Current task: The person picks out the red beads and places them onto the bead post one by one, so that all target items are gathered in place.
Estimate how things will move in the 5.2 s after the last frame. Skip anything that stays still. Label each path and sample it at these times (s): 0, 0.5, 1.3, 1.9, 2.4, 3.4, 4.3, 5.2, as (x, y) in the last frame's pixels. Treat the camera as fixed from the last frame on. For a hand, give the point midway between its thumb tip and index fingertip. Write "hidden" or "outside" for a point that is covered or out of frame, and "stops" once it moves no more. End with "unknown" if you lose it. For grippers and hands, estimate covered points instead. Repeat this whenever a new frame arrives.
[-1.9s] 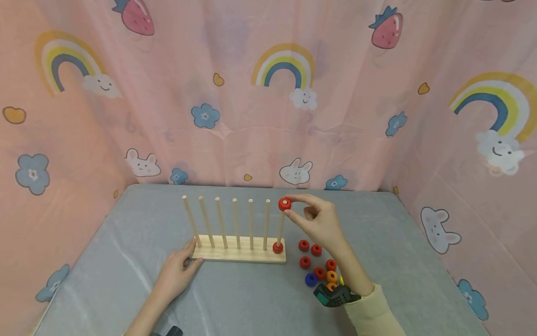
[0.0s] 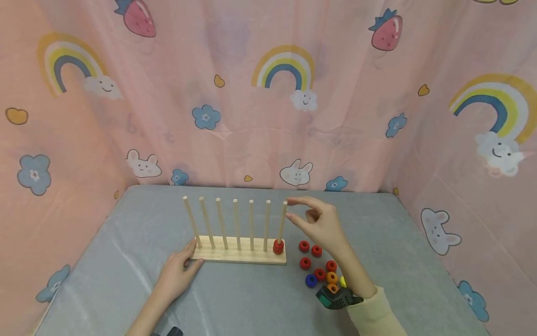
right hand: (293, 209) (300, 211) (316, 218) (332, 222) (336, 224) (333, 231) (328, 236) (326, 238)

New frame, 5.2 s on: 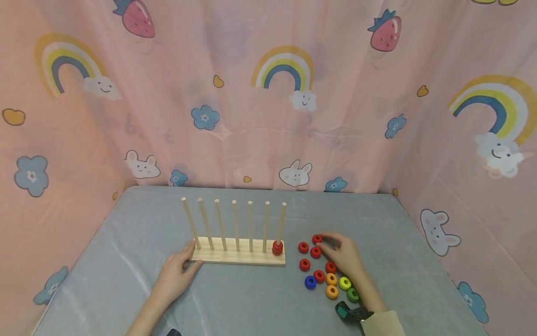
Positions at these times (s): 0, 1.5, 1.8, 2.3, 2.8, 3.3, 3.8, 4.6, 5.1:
red wooden bead: (317, 240) (320, 239) (322, 238) (323, 235) (324, 231) (325, 228) (325, 226) (326, 223) (328, 221)
right hand: (325, 239) (326, 238) (328, 236) (331, 233) (331, 230) (332, 228) (332, 226) (334, 223) (334, 222)

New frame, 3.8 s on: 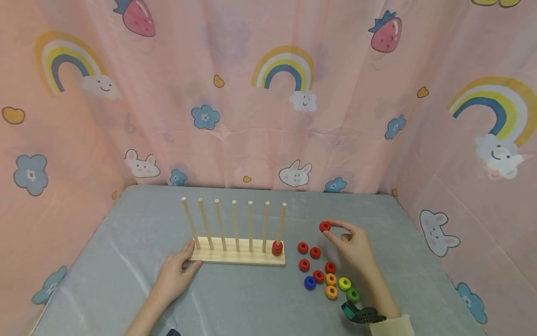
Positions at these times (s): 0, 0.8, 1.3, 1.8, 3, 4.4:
red wooden bead: (325, 227) (326, 224) (328, 222) (328, 222) (318, 218) (305, 215)
right hand: (332, 226) (334, 223) (334, 222) (335, 222) (325, 218) (312, 215)

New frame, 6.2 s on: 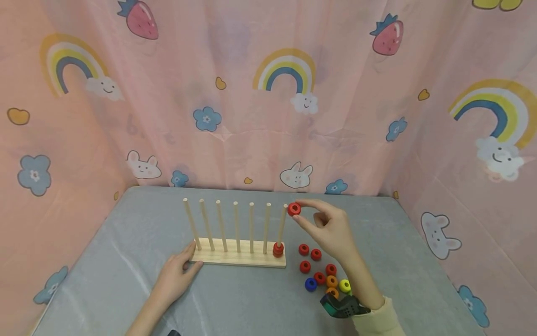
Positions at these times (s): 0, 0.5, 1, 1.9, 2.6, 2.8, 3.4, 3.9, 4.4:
right hand: (301, 210) (300, 208) (296, 207) (294, 205) stops

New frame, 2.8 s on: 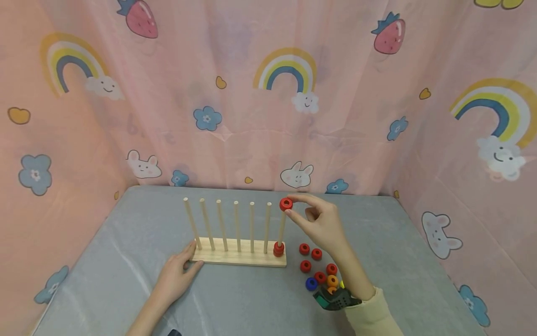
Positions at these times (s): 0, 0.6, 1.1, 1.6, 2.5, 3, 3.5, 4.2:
red wooden bead: (286, 203) (286, 204) (285, 206) (285, 207) (285, 207) (286, 207) (286, 208) (280, 243)

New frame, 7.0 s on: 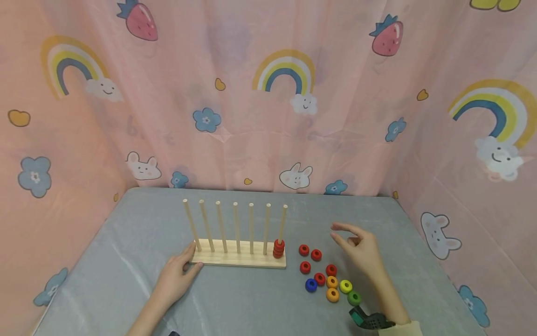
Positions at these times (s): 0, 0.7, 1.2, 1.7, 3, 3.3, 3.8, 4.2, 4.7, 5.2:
right hand: (338, 229) (339, 233) (336, 238) (331, 243) (325, 251) stops

